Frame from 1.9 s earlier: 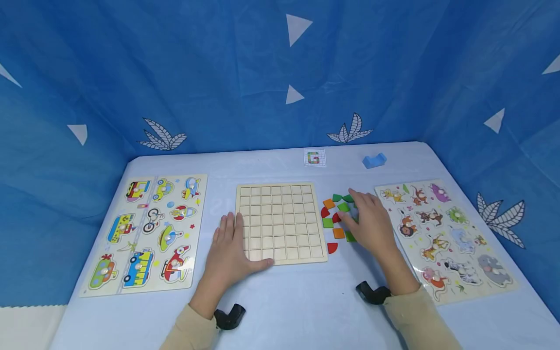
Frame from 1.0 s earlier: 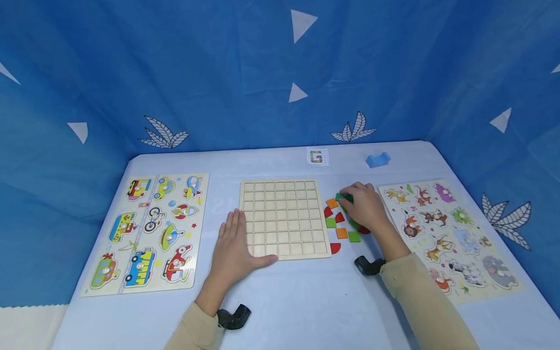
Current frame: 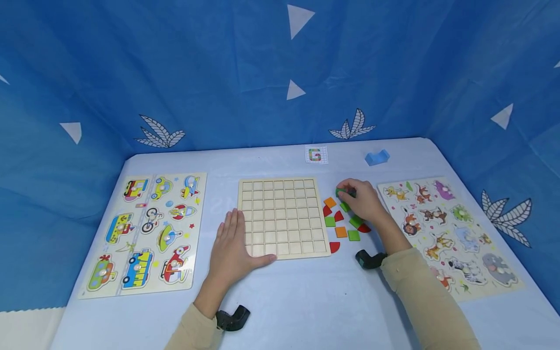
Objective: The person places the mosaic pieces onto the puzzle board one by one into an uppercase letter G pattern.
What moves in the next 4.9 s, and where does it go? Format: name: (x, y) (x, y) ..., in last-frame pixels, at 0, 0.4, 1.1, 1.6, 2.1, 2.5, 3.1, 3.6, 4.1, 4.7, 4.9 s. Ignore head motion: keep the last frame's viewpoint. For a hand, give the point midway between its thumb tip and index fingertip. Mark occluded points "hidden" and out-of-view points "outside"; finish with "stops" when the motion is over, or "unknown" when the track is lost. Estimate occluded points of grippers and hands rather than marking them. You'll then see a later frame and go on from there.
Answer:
dark green quarter-circle tile: (339, 193) (338, 192) (316, 186) (293, 188) stops
orange square tile: hidden hidden hidden (365, 216) (365, 216) (365, 216) (365, 216) (365, 216) (365, 214) (349, 197) (328, 194)
right hand: (338, 192) (337, 190) (315, 185) (290, 186) (286, 189) (288, 191) (322, 193) (361, 213) (365, 218) (348, 199) (327, 194)

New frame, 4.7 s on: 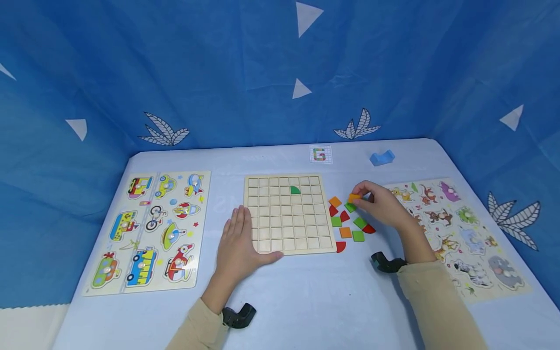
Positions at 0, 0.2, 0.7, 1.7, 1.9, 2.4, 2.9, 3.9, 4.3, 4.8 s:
orange square tile: (354, 197) (333, 194) (289, 187) (284, 190) stops
light green square tile: (366, 203) (366, 203) (366, 203) (366, 203) (366, 203) (366, 202) (367, 202) (322, 186) (285, 187) (276, 189)
right hand: (353, 199) (332, 194) (287, 187) (282, 193) (291, 191) (351, 195) (368, 203) (322, 185) (285, 187) (274, 190)

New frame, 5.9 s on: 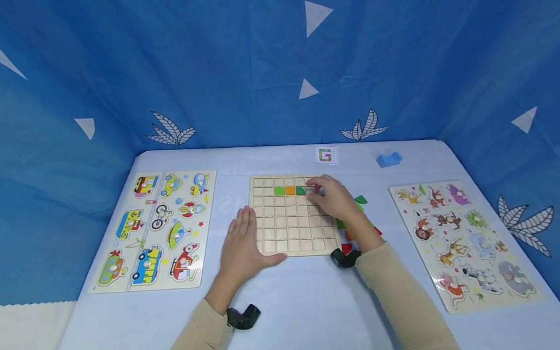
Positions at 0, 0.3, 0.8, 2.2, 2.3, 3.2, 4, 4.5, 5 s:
dark green quarter-circle tile: (361, 200) (360, 200) (360, 199) (364, 201) (364, 201) (340, 193) (277, 190) (269, 191) (269, 193)
right hand: (307, 190) (345, 192) (362, 200) (367, 203) (367, 203) (341, 191) (276, 190) (267, 192) (268, 195)

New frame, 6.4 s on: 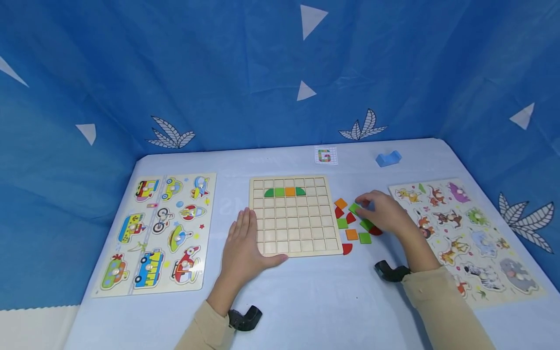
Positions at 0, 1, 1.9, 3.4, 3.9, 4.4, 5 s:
light green square tile: (354, 208) (353, 199) (282, 195) (269, 201) stops
orange square tile: (340, 203) (340, 203) hidden hidden (340, 204) (342, 204) (309, 197)
right hand: (357, 208) (354, 200) (283, 194) (336, 197) (342, 204) (342, 205) (309, 196)

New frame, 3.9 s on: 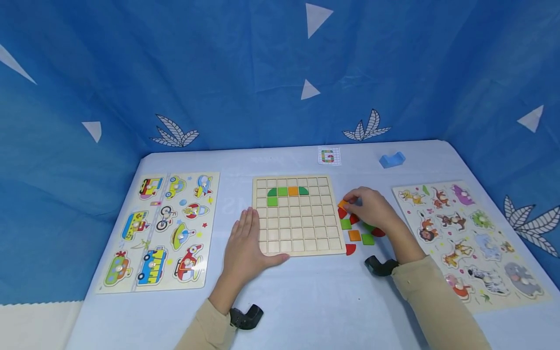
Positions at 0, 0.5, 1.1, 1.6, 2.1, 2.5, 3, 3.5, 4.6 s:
orange square tile: (343, 204) (344, 205) (312, 197) (276, 206) (272, 210) stops
right hand: (345, 205) (345, 206) (311, 197) (275, 207) (271, 213) (276, 215) (323, 212) (343, 225) (340, 217)

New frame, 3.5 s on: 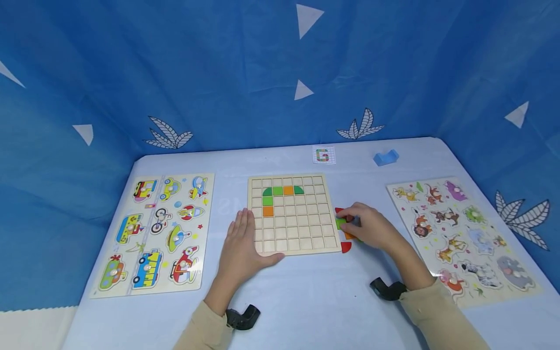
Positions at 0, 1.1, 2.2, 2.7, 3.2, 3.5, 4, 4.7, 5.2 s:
light green square tile: (341, 223) (338, 213) (270, 218) stops
red quarter-circle tile: (339, 211) (339, 211) (339, 211) (339, 211) (339, 211) (339, 211) (340, 211) (342, 212) (310, 211)
right hand: (339, 224) (336, 216) (267, 221) (265, 223) (278, 220) (314, 213) (342, 215) (345, 215) (310, 214)

